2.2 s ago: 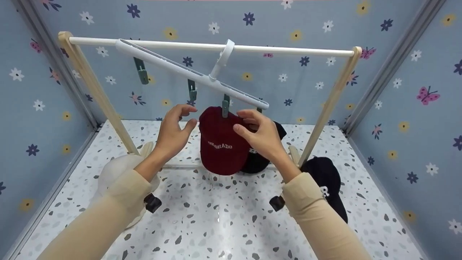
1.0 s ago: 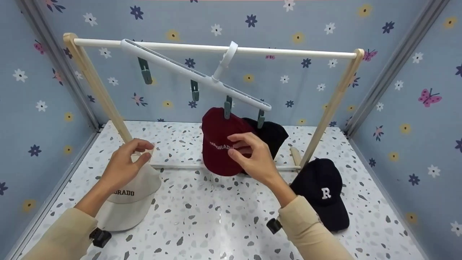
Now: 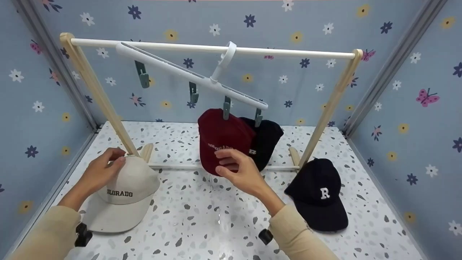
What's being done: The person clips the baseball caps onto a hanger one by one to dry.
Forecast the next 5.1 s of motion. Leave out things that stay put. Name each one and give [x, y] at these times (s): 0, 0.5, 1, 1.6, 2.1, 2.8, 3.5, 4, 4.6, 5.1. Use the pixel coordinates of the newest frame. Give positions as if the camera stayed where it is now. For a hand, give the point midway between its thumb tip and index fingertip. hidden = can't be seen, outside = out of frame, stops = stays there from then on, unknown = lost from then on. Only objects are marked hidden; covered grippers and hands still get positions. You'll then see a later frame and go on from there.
white Colorado baseball cap: [124, 194] [127, 193] [127, 194] [128, 200] [127, 202] [133, 202] [166, 189] [182, 193] [185, 191] [192, 186]
left hand: [120, 152] [122, 153] [121, 157] [121, 160] [122, 159] [124, 158] [151, 154] [172, 154] [175, 155] [175, 150]
right hand: [211, 158] [209, 164] [209, 167] [208, 167] [208, 167] [205, 166] [195, 161] [189, 154] [192, 157] [195, 150]

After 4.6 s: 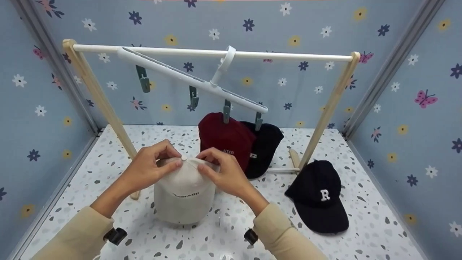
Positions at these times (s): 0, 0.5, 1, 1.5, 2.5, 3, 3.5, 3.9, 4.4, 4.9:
white Colorado baseball cap: [184, 191] [191, 185] [194, 172] [193, 159] [189, 148] [189, 147] [190, 149] [193, 149] [195, 150] [197, 152]
white hanger with green clips: [202, 84] [202, 84] [202, 84] [202, 84] [202, 84] [202, 84] [202, 82] [206, 85] [209, 88] [210, 89]
left hand: [175, 157] [176, 152] [174, 140] [173, 126] [172, 108] [172, 108] [172, 110] [172, 110] [172, 112] [176, 114]
right hand: [193, 159] [195, 153] [196, 140] [195, 128] [194, 107] [188, 89] [186, 89] [185, 91] [187, 93] [189, 93]

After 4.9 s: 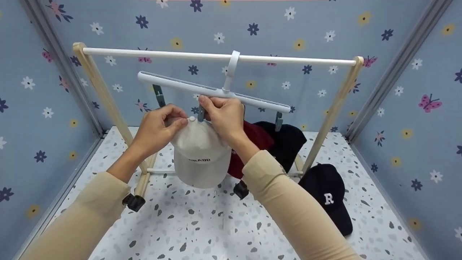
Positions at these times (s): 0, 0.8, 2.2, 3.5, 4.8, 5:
white Colorado baseball cap: [201, 154] [205, 154] [208, 151] [215, 140] stops
left hand: [182, 116] [185, 113] [185, 111] [174, 126] [254, 168] [263, 172]
right hand: [195, 96] [196, 99] [200, 103] [251, 130] [326, 151] [328, 154]

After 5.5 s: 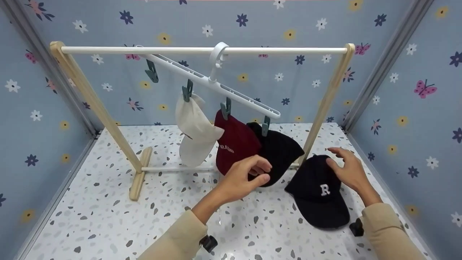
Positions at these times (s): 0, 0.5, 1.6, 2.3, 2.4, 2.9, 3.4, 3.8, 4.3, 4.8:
navy baseball cap with white R: [319, 191] [320, 191] [319, 200] [311, 204] [307, 202] [288, 202] [273, 200] [262, 202] [244, 203] [235, 203]
left hand: [264, 169] [268, 169] [262, 165] [257, 163] [257, 164] [256, 167] [253, 168] [245, 167] [233, 166] [222, 165]
right hand: [321, 151] [317, 150] [315, 159] [298, 161] [294, 160] [281, 160] [270, 159] [262, 159] [252, 163] [243, 163]

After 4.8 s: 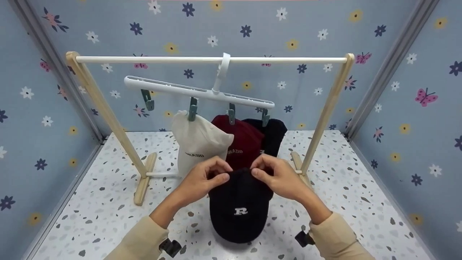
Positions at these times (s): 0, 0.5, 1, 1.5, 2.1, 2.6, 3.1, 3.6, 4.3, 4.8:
navy baseball cap with white R: [240, 205] [228, 201] [209, 195] [191, 190] [180, 180] [172, 171] [172, 163] [185, 157] [185, 158] [189, 160]
left hand: [226, 170] [214, 167] [194, 161] [177, 154] [164, 142] [156, 130] [151, 117] [142, 91] [148, 83] [149, 93]
right hand: [247, 168] [236, 166] [218, 162] [201, 157] [188, 146] [180, 134] [174, 123] stops

